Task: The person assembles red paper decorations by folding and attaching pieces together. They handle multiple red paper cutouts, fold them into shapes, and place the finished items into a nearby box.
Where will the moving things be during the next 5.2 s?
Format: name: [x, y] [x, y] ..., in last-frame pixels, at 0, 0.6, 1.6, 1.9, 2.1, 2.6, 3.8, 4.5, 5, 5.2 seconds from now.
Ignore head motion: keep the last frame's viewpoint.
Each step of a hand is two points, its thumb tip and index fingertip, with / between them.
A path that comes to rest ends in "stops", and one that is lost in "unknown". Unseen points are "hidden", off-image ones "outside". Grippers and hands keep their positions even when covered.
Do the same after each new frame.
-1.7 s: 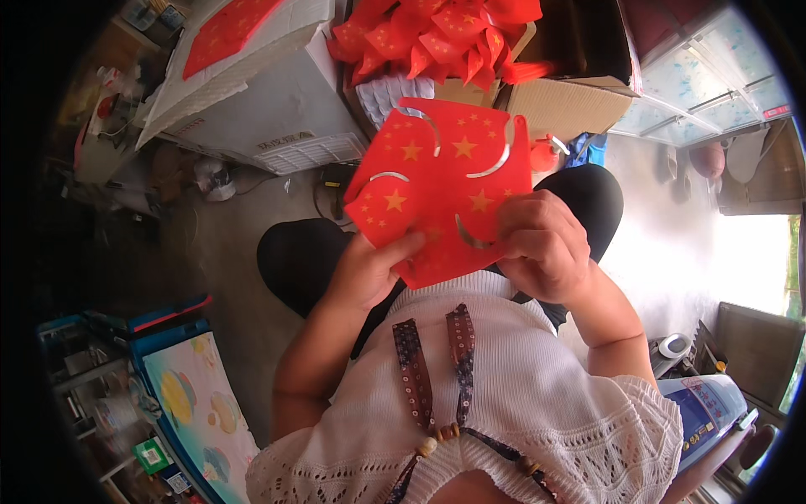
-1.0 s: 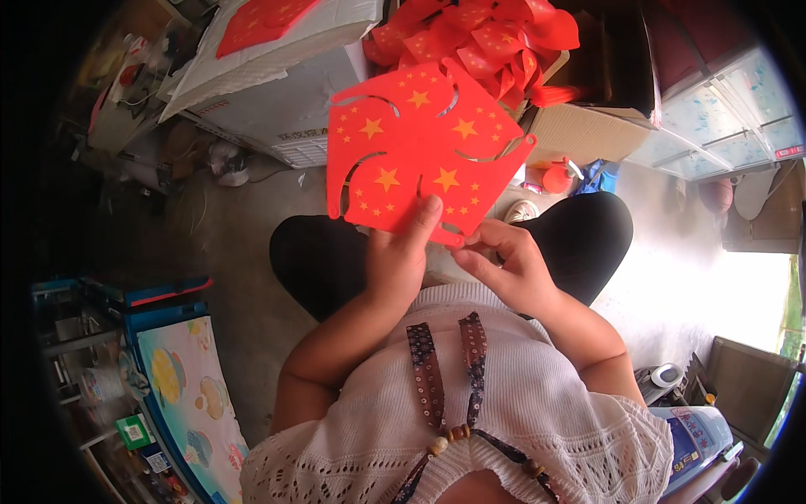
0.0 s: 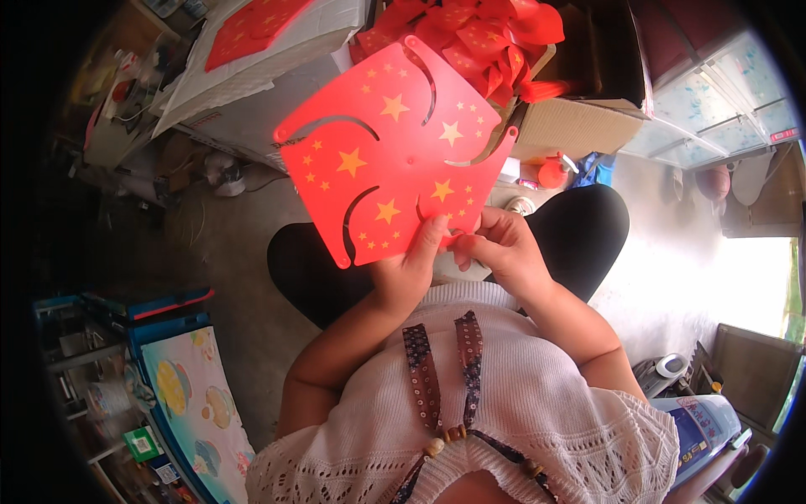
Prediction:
red star-printed pinwheel cutout: [408, 157] [388, 169] [381, 173] [386, 181] [392, 190] [376, 176] [409, 172] [454, 194] [434, 171] [429, 167]
left hand: [436, 219]/[430, 203] [426, 223]/[428, 208] [417, 222]/[421, 209] [425, 232]/[426, 216] [431, 237]/[431, 218] [419, 223]/[410, 198] [434, 228]/[433, 223] [459, 232]/[460, 227] [444, 213]/[445, 199] [450, 222]/[447, 200]
right hand: [461, 244]/[444, 233] [462, 230]/[454, 234] [458, 236]/[451, 235] [453, 241]/[453, 247] [455, 241]/[453, 245] [456, 235]/[447, 239] [468, 254]/[462, 259] [490, 248]/[488, 237] [473, 256]/[475, 241] [473, 252]/[476, 246]

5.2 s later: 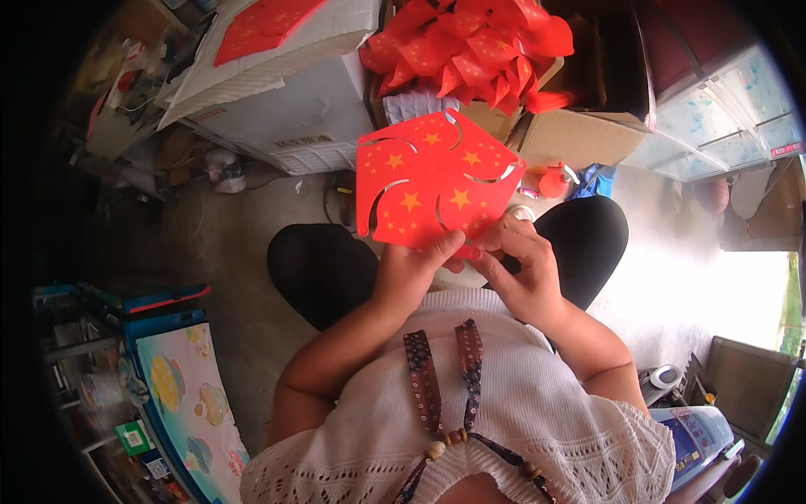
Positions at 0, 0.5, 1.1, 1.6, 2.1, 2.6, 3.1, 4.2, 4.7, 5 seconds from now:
red star-printed pinwheel cutout: [435, 174] [429, 172] [460, 185] [488, 179] [452, 217] [459, 229] [462, 226] [463, 265] [461, 267] [402, 159]
left hand: [454, 229]/[451, 208] [462, 243]/[458, 223] [473, 258]/[466, 222] [393, 184]/[400, 173] [430, 212]/[426, 205] [451, 233]/[446, 221] [452, 236]/[446, 231] [449, 235]/[440, 226] [455, 241]/[446, 234] [452, 249]/[453, 244]
right hand: [476, 260]/[478, 254] [485, 259]/[486, 267] [516, 218]/[499, 204] [507, 237]/[505, 217] [492, 272]/[494, 264] [474, 233]/[472, 226] [471, 233]/[475, 230] [477, 240]/[455, 219] [471, 247]/[468, 235] [470, 248]/[469, 248]

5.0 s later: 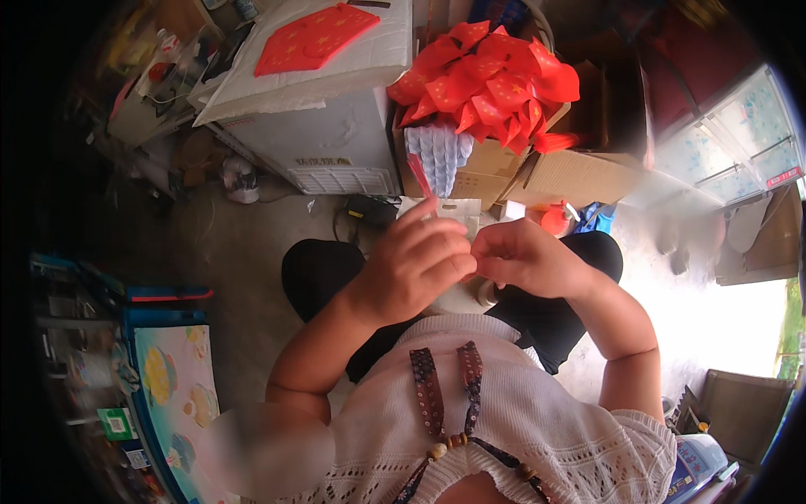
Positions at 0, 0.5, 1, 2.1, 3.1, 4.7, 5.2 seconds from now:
red star-printed pinwheel cutout: [424, 186] [469, 270] [465, 263] [429, 231] [438, 236] [416, 228] [427, 268]
left hand: [463, 270]/[465, 265] [458, 257]/[453, 247] [444, 233]/[435, 230] [369, 195]/[371, 194] [464, 236]/[459, 220] [456, 243]/[451, 234] [449, 255]/[451, 253]
right hand: [479, 270]/[477, 271] [481, 270]/[478, 253] [459, 241]/[454, 231] [472, 262]/[476, 221] [470, 225]/[471, 218] [473, 241]/[468, 230] [467, 253]/[463, 242]

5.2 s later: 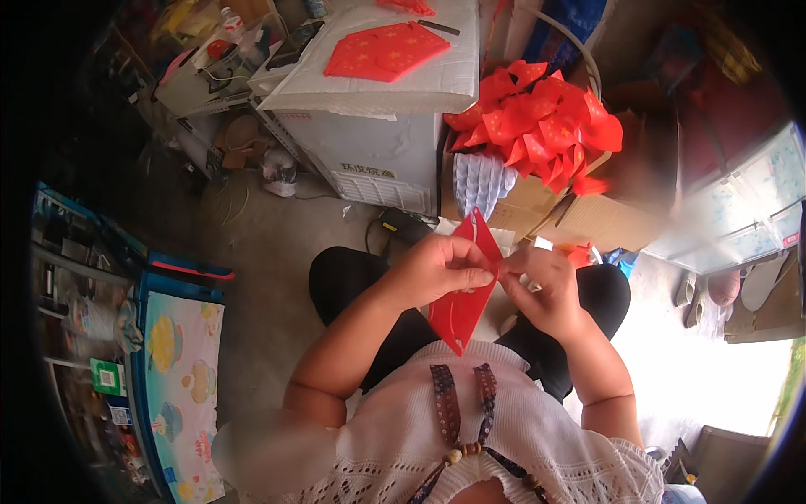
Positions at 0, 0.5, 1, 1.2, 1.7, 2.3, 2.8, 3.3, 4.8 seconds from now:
red star-printed pinwheel cutout: [465, 287] [457, 250] [457, 256] [471, 256] [485, 257] [475, 253] [481, 258] [481, 267] [488, 295]
left hand: [487, 278]/[488, 277] [490, 298]/[488, 289] [427, 204]/[432, 201] [433, 206]/[439, 200] [508, 269]/[508, 249] [496, 263]/[495, 254] [499, 265]/[498, 260] [503, 266]/[500, 261] [498, 279]/[492, 261]
right hand: [504, 278]/[502, 268] [505, 290]/[502, 291] [519, 298]/[523, 277] [506, 297]/[512, 274] [517, 266]/[519, 258] [510, 264]/[513, 257] [515, 265]/[517, 261] [514, 268]/[516, 258] [532, 277]/[531, 274]

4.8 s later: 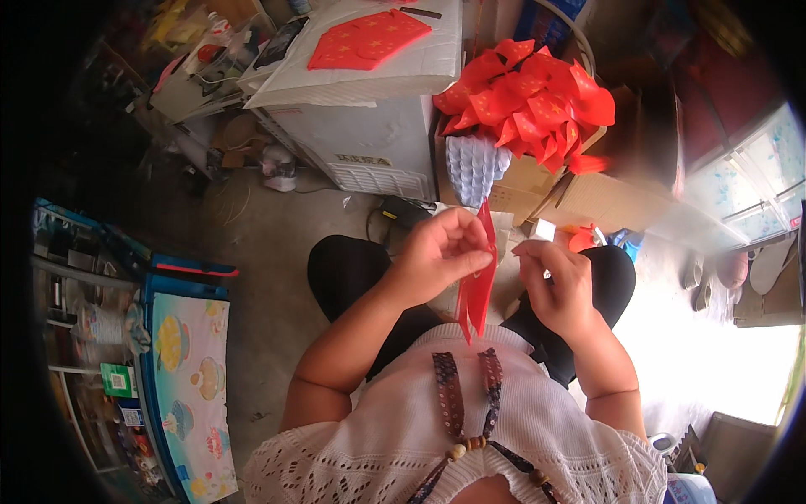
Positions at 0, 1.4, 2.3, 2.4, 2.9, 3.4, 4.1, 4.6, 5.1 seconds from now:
red star-printed pinwheel cutout: [479, 277] [506, 204] [496, 221] [496, 223] [506, 219] [533, 264] [516, 226] [518, 244] [562, 272]
left hand: [488, 261]/[482, 242] [464, 220]/[473, 190] [459, 254]/[477, 214] [456, 256]/[476, 216] [472, 269]/[502, 228] [485, 277]/[507, 222] [477, 272]/[499, 227] [486, 277]/[510, 236] [523, 341]/[545, 272]
right hand: [525, 258]/[524, 255] [571, 214]/[585, 192] [519, 243]/[530, 227] [518, 245]/[529, 229] [520, 244]/[532, 233] [497, 263]/[507, 254] [526, 239]/[550, 233] [526, 242]/[539, 235] [573, 244]/[556, 221]

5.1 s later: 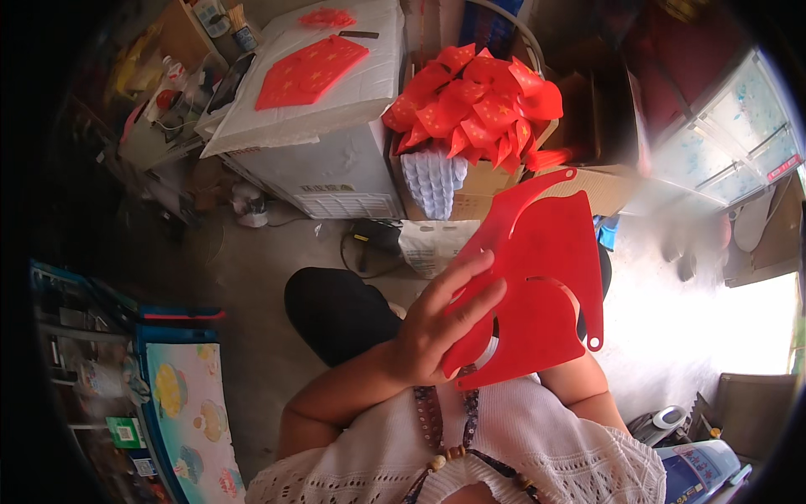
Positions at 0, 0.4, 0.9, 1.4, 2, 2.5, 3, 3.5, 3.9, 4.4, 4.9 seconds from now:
red star-printed pinwheel cutout: [523, 277] [521, 280] [523, 278] [451, 221] [519, 199] [517, 190] [511, 141] [299, 68] [314, 90] [292, 111] [292, 111]
stack of red star-printed cutouts: [310, 73] [310, 73] [310, 73] [310, 73] [316, 69] [324, 73] [319, 67] outside [321, 48] [338, 71] [323, 59]
left hand: [493, 351]/[501, 282] [495, 363]/[501, 290] [494, 353]/[505, 284] [409, 272]/[424, 234] [333, 100]/[300, 57] [315, 83]/[278, 79] [282, 63]/[283, 63] [223, 18]/[227, 16] [279, 57]/[284, 55] [286, 84]/[276, 72] [279, 53]/[274, 49]
right hand: [531, 247]/[513, 225] [515, 240]/[507, 209] [512, 244]/[515, 203] [539, 245]/[554, 188] [582, 211]/[571, 192] [579, 204]/[567, 186] [593, 154]/[573, 135] [366, 37]/[353, 42] [369, 31]/[371, 32] [377, 34]/[383, 34] [378, 21]/[384, 15]

